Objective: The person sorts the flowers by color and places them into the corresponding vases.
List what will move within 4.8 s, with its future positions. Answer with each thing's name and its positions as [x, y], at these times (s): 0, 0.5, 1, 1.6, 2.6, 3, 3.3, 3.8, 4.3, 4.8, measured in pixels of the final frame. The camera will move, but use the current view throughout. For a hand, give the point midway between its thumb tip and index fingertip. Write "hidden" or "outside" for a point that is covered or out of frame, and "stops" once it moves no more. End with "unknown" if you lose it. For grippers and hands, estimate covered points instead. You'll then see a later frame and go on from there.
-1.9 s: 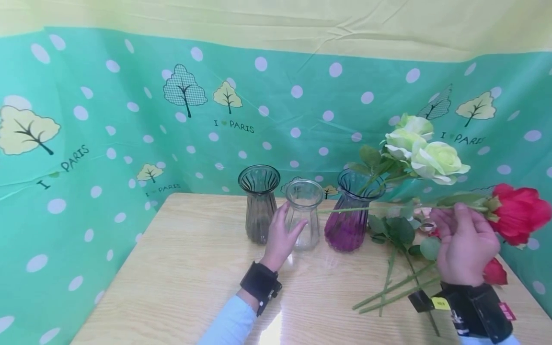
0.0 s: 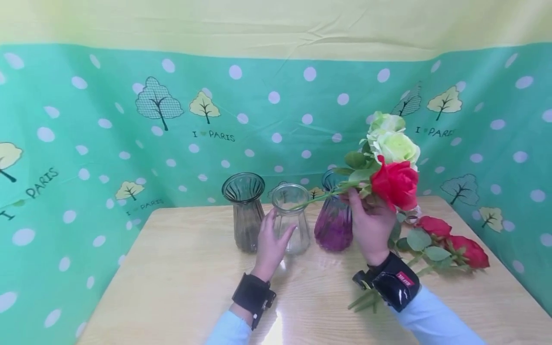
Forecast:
red artificial rose: [393, 184] [370, 183] stops
right hand: [349, 190] [331, 189] [333, 186] [339, 188] [398, 220] [418, 246] [418, 258] [419, 263] [419, 264] [420, 255]

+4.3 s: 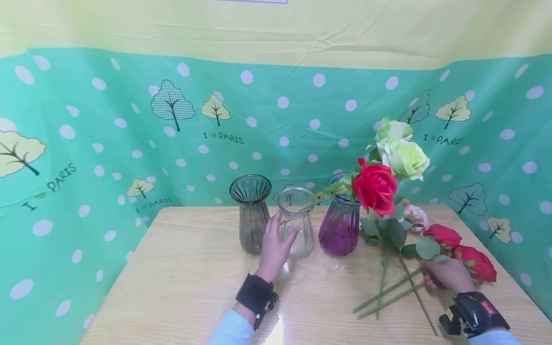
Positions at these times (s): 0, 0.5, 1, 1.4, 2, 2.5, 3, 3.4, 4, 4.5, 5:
red artificial rose: [442, 237] [442, 233] [444, 236] [452, 236] [471, 231] [517, 227] [525, 232] [525, 232] [519, 231] [493, 218] [456, 200]
right hand: [423, 271] [424, 262] [423, 256] [425, 250] [432, 236] [447, 221] [445, 219] [440, 220] [422, 219] [390, 213] [367, 204]

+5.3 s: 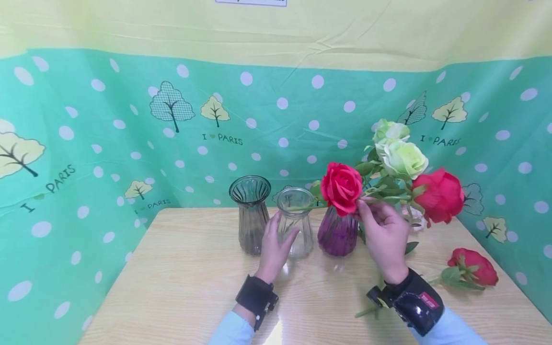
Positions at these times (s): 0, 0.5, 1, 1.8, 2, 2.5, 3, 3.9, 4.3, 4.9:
red artificial rose: [436, 196] [420, 192] [388, 193] [354, 184] [350, 182] [346, 172] [355, 180] [356, 191] stops
right hand: [358, 203] [346, 199] [330, 204] [311, 193] [306, 191] [305, 190] [311, 201] [370, 221] [422, 252] [438, 287]

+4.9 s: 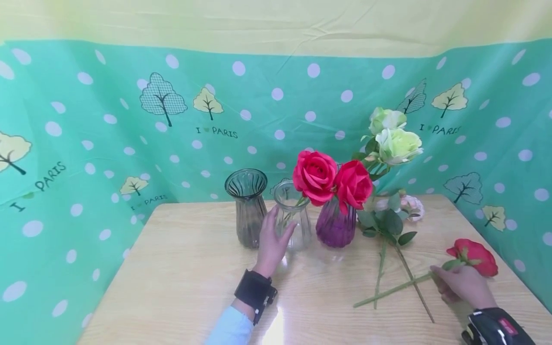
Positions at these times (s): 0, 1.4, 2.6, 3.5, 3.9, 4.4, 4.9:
red artificial rose: [472, 258] [506, 219] [519, 219] [475, 208] [465, 201] [429, 194] [420, 183]
right hand: [436, 279] [432, 233] [402, 207] [371, 203] [363, 201] [346, 198] [343, 197]

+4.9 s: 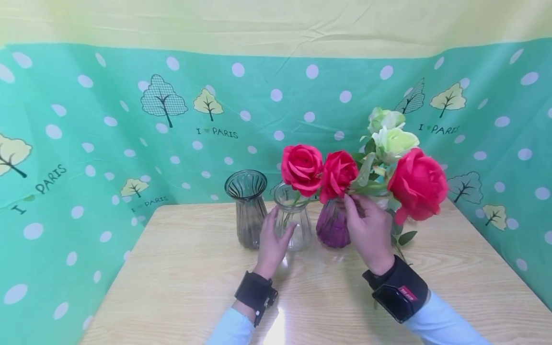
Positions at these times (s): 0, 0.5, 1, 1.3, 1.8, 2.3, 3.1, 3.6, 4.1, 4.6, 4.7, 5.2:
red artificial rose: [417, 184] [410, 181] [413, 180] [424, 167] [390, 164] [373, 161] [460, 139] [497, 145] [430, 162] [388, 181] [382, 180] [351, 175]
right hand: [342, 198] [340, 197] [342, 198] [346, 193] [330, 192] [324, 189] [362, 177] [380, 176] [350, 185] [329, 195] [325, 196] [312, 194]

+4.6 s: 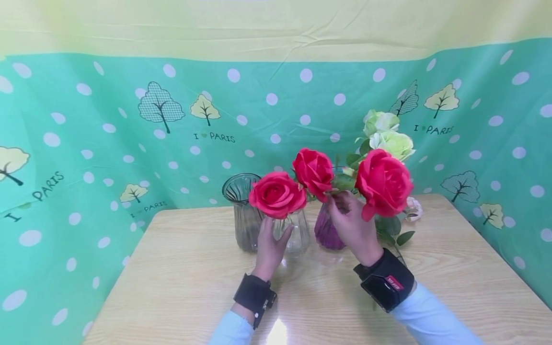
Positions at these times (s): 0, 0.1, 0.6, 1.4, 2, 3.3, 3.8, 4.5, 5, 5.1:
red artificial rose: [383, 182] [377, 181] [346, 177] [339, 170] [339, 166] stops
left hand: [285, 219] [285, 219] [284, 218] [284, 217] [284, 216] [285, 214] [271, 219] [248, 224] [242, 222] [242, 222]
right hand: [324, 197] [320, 198] [307, 196] [303, 199] [304, 195] [321, 206] [382, 217] [403, 250] [397, 249] [397, 250]

